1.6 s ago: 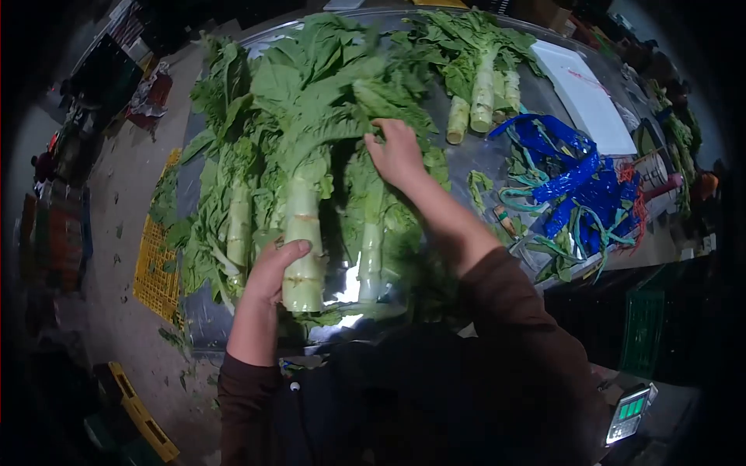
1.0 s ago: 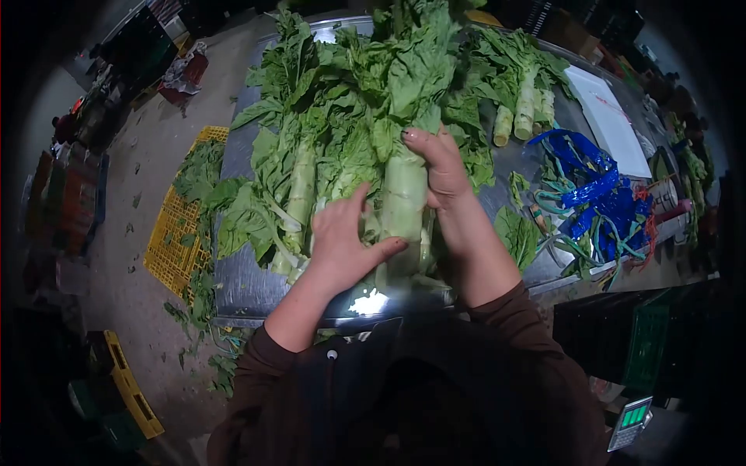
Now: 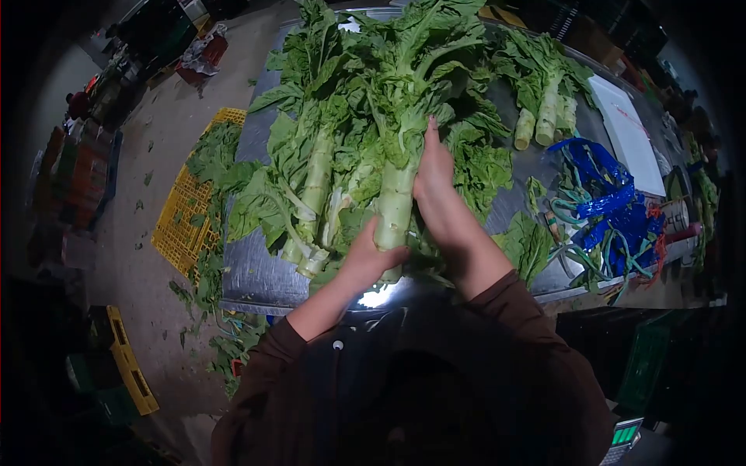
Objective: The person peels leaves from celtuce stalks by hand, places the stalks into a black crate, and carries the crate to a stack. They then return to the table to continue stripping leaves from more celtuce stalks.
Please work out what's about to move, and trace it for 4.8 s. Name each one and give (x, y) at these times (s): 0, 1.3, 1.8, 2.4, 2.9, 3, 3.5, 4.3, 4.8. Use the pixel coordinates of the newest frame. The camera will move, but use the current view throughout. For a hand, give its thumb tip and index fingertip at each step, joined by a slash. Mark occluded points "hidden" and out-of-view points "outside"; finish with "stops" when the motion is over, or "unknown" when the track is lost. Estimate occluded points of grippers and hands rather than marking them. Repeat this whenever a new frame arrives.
thick leafy celtuce stalk: (403, 149) (378, 150) (431, 161) (433, 176) (430, 161) (426, 159) (425, 155) (411, 135) (428, 139)
broad green celtuce leaf: hidden hidden hidden hidden (365, 150) (364, 169) (392, 223) (370, 215) (372, 215)
left hand: (406, 253)/(395, 219) (389, 231)/(370, 199) (383, 251)/(372, 214) (383, 254)/(374, 216) (382, 250)/(371, 217) (381, 249)/(370, 222) (388, 255)/(375, 231) (384, 255)/(374, 230) (380, 254)/(364, 218)
right hand: (434, 116)/(407, 123) (441, 169)/(444, 163) (406, 158)/(435, 131) (418, 150)/(438, 120) (379, 197)/(387, 182) (388, 239)/(386, 219) (429, 156)/(450, 128) (443, 147)/(445, 121) (404, 247)/(414, 231)

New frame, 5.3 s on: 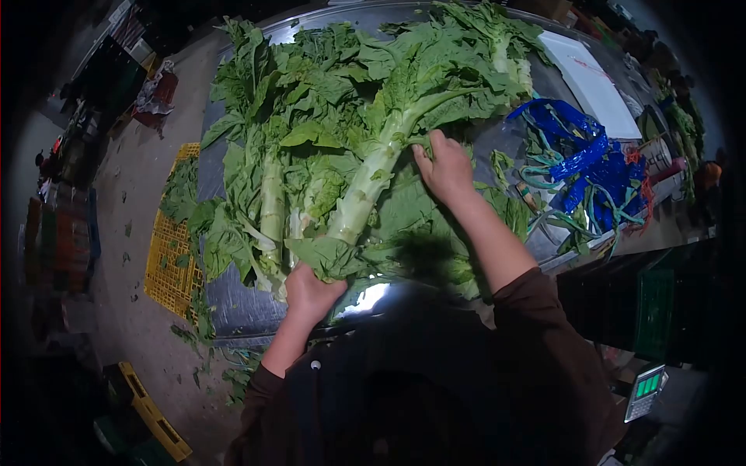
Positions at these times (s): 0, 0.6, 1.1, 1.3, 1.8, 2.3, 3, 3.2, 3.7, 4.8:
thick leafy celtuce stalk: (388, 146) (395, 181) (396, 196) (405, 198) (409, 186) (405, 176) (412, 163) (398, 140) (385, 108) (351, 175)
long green celtuce leaf: hidden hidden hidden (434, 106) (322, 122) (314, 225) (328, 216) (337, 214) hidden hidden
left hand: (341, 278)/(325, 250) (331, 278)/(316, 245) (322, 284)/(305, 259) (319, 282)/(308, 259) (329, 289)/(319, 261) (335, 287)/(332, 266) (339, 295)/(336, 270) (340, 298)/(338, 260) (313, 323)/(336, 269) (328, 313)/(298, 270)
right hand: (413, 156)/(429, 143) (415, 150)/(435, 151) (410, 166)/(432, 143) (415, 174)/(439, 151) (346, 203)/(353, 199) (451, 117)/(435, 92) (472, 144)/(475, 121) (435, 183)/(436, 145) (397, 138)/(371, 115) (447, 133)/(448, 110)

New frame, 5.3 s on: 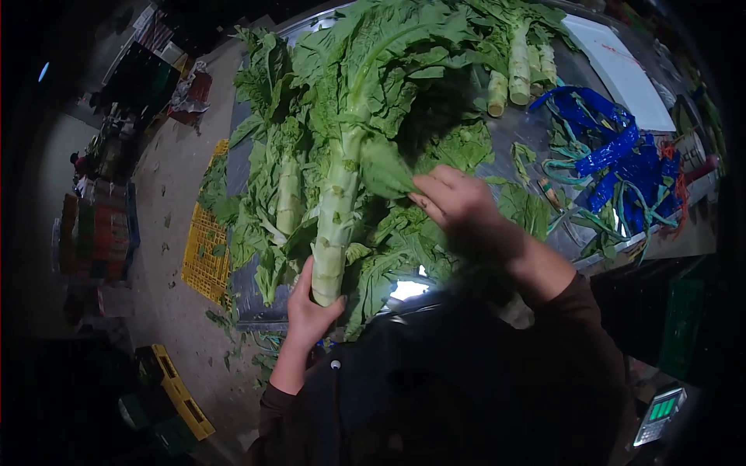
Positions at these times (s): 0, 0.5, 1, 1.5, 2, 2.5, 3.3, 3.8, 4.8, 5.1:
thick leafy celtuce stalk: (347, 157) (280, 139) (453, 178) (551, 430) (553, 441) (560, 427) (549, 418) (539, 408) (533, 414) hidden
left hand: (342, 297)/(310, 254) (280, 312)/(305, 268) (281, 322)/(353, 294) (457, 417)/(502, 396) (518, 427)/(541, 416) (527, 415)/(535, 403) (534, 408)/(536, 397) (520, 401)/(530, 393) (511, 402)/(519, 396) (496, 378)/(506, 366)
right hand: (421, 199)/(418, 184) (425, 235)/(427, 193) (432, 345)/(469, 307) (543, 427)/(555, 403) (561, 440)/(560, 433) (564, 430)/(565, 421) (553, 411)/(548, 412) (536, 394)/(534, 397) (527, 393)/(537, 388) (567, 377)/(571, 373)

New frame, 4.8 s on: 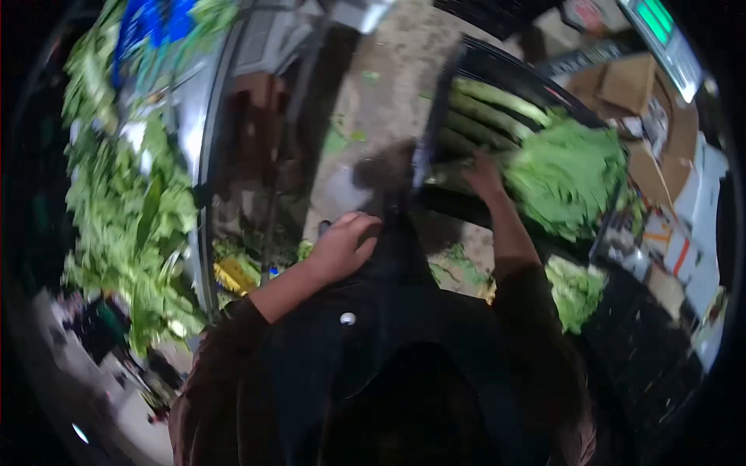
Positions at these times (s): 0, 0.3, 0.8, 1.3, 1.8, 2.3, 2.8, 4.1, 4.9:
slender leafy celtuce stalk: hidden hidden hidden (137, 215) (141, 219) (111, 223) (109, 242) (111, 232) (98, 253)
bunch of loose celtuce leaves: (146, 186) (146, 186) (146, 186) (100, 216) (100, 187) hidden hidden hidden hidden
left hand: (371, 240)/(375, 222) (252, 270)/(243, 249) (146, 340)/(129, 352) (150, 324)/(142, 325) (160, 269)/(151, 266) (135, 304)/(133, 293) (141, 301)/(135, 297) (146, 293)/(135, 291) (133, 319)/(129, 301)
right hand: (466, 170)/(475, 152) (438, 119)/(442, 107) (168, 300)/(154, 309) (112, 201)/(105, 189) (101, 179)/(89, 161) (90, 250)/(103, 253) (75, 271)/(84, 272) (104, 288)/(81, 266) (109, 248)/(98, 226)

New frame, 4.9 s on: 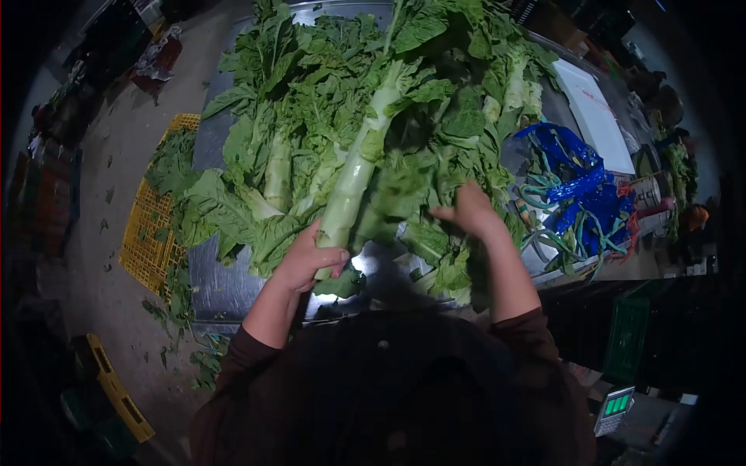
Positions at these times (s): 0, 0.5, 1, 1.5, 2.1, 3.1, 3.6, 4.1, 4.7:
slender leafy celtuce stalk: (375, 128) (400, 121) (368, 107) (389, 113) (419, 135) (438, 139) (510, 317) (523, 369) (516, 397)
left hand: (347, 256)/(349, 224) (341, 285)/(362, 258) (325, 270)/(358, 252) (329, 282)/(350, 262) (348, 282)/(341, 249) (290, 247)/(280, 215) (365, 303)/(398, 288) (451, 358)/(479, 356) (474, 386)/(497, 382)
right hand: (430, 194)/(444, 164) (411, 145)/(424, 124) (379, 188)/(395, 163) (367, 152)/(367, 146) (445, 114)/(461, 130) (480, 123)/(439, 115) (527, 332)/(515, 298) (538, 404)/(556, 400) (510, 411)/(510, 415)

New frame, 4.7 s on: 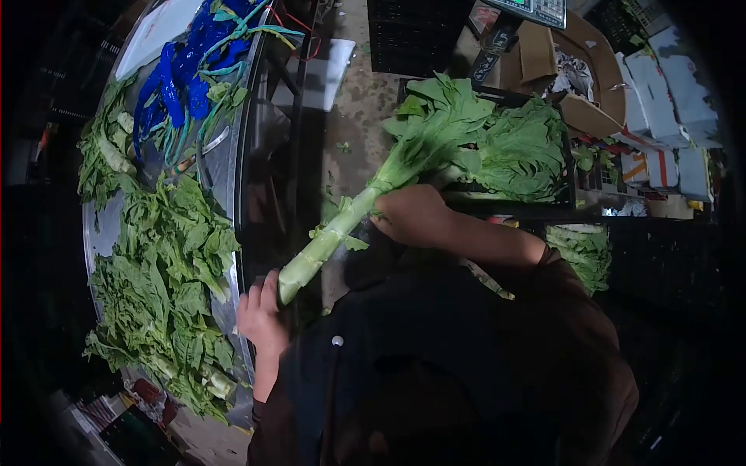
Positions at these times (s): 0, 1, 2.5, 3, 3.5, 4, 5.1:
slender leafy celtuce stalk: (375, 192) (278, 231) (473, 158) (472, 161) (478, 161) (478, 161) hidden
left hand: (277, 298)/(274, 271) (253, 330)/(234, 311) (397, 254)/(392, 233) (394, 253)/(390, 237) (399, 251)/(393, 235) (404, 249)/(399, 234) (227, 315)/(211, 310)
right hand: (377, 220)/(392, 214) (244, 247)/(248, 243) (477, 162)/(467, 145) (477, 158)/(469, 150) (488, 179)/(486, 171) (484, 190)/(483, 179) (296, 199)/(280, 183)

